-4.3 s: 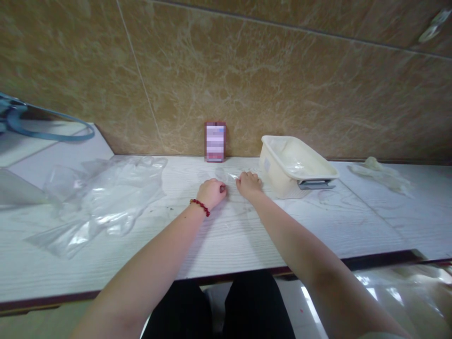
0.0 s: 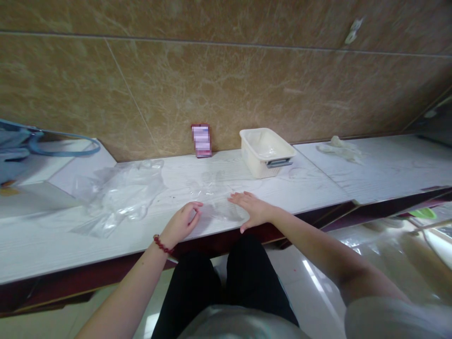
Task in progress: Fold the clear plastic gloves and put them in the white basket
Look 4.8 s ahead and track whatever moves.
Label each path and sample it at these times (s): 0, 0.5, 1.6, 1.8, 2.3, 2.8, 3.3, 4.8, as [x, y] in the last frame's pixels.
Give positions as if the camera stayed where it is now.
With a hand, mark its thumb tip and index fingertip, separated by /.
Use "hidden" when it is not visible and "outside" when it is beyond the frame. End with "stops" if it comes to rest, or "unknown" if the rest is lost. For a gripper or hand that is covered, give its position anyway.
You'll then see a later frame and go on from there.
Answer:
clear plastic glove: [218, 201] [216, 190] [213, 183] [212, 180] [212, 180] [208, 180] [214, 180] [210, 175]
left hand: [200, 215]/[201, 215] [199, 204]/[201, 201] [194, 182]/[198, 186] [194, 179]/[196, 184] [197, 177]/[195, 178] [193, 178]/[190, 174] [209, 184]/[211, 180] [203, 189]/[193, 180]
right hand: [243, 231]/[229, 200] [232, 203]/[229, 186] [228, 182]/[228, 184] [226, 177]/[227, 180] [225, 177]/[227, 177] [224, 177]/[224, 173] [223, 178]/[219, 176] [212, 180]/[213, 171]

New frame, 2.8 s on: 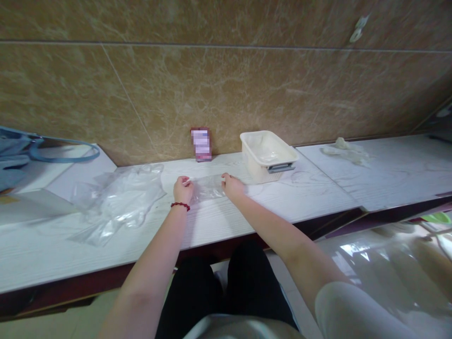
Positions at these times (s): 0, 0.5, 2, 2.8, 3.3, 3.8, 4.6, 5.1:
clear plastic glove: [206, 187] [212, 187] [207, 182] [207, 182] [216, 182] [216, 182] [208, 178] [211, 184]
left hand: [192, 183]/[189, 178] [208, 189]/[210, 185] [202, 195]/[192, 185] [213, 188]/[209, 180] unknown
right hand: [224, 182]/[223, 178] [223, 183]/[218, 181] [211, 185]/[212, 175] [218, 179]/[216, 173] [231, 190]/[236, 189] [228, 191]/[232, 194] [222, 171]/[219, 171] [219, 180]/[216, 182]

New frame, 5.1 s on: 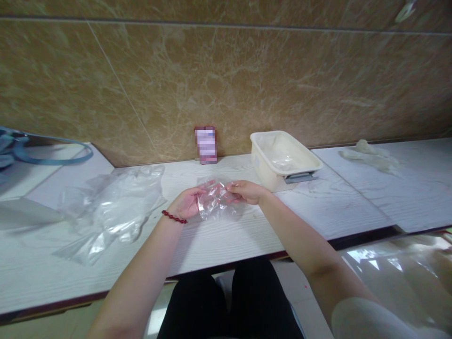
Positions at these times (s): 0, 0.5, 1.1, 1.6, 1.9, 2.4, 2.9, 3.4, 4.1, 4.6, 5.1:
clear plastic glove: [219, 200] [220, 195] [222, 196] [215, 185] [215, 184] [218, 187] [214, 180] [223, 186] [217, 194] stops
left hand: [207, 192]/[216, 181] [207, 195]/[212, 182] [209, 188]/[217, 189] [204, 186]/[208, 181] [205, 187]/[206, 182] [214, 198]/[213, 186] [214, 190]/[209, 180] [212, 187]/[217, 186] [217, 194]/[219, 191] [220, 195]/[222, 192] [221, 194]/[223, 191]
right hand: [226, 188]/[223, 190] [230, 189]/[226, 186] [235, 189]/[235, 186] [227, 193]/[225, 180] [229, 189]/[229, 172] [231, 189]/[229, 177] [231, 173]/[226, 182] [226, 178]/[229, 180] [225, 181]/[229, 183] [224, 185]/[225, 186] [219, 195]/[221, 194]

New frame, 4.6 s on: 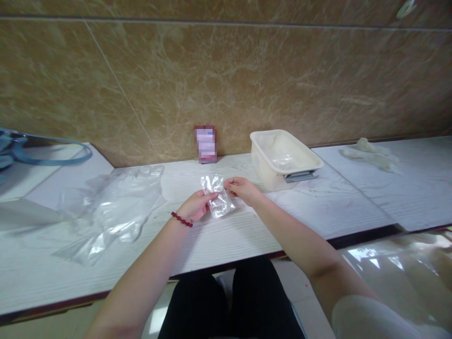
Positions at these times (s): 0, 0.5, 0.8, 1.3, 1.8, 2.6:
left hand: [220, 195]/[222, 192] [221, 194]/[223, 191] [216, 192]/[219, 188] [208, 187]/[213, 183] [213, 193]/[216, 188] [217, 189]/[211, 187]
right hand: [224, 185]/[225, 186] [219, 195]/[221, 194] [223, 186]/[225, 186] [227, 185]/[225, 186] [230, 189]/[222, 191] [221, 189]/[223, 189]

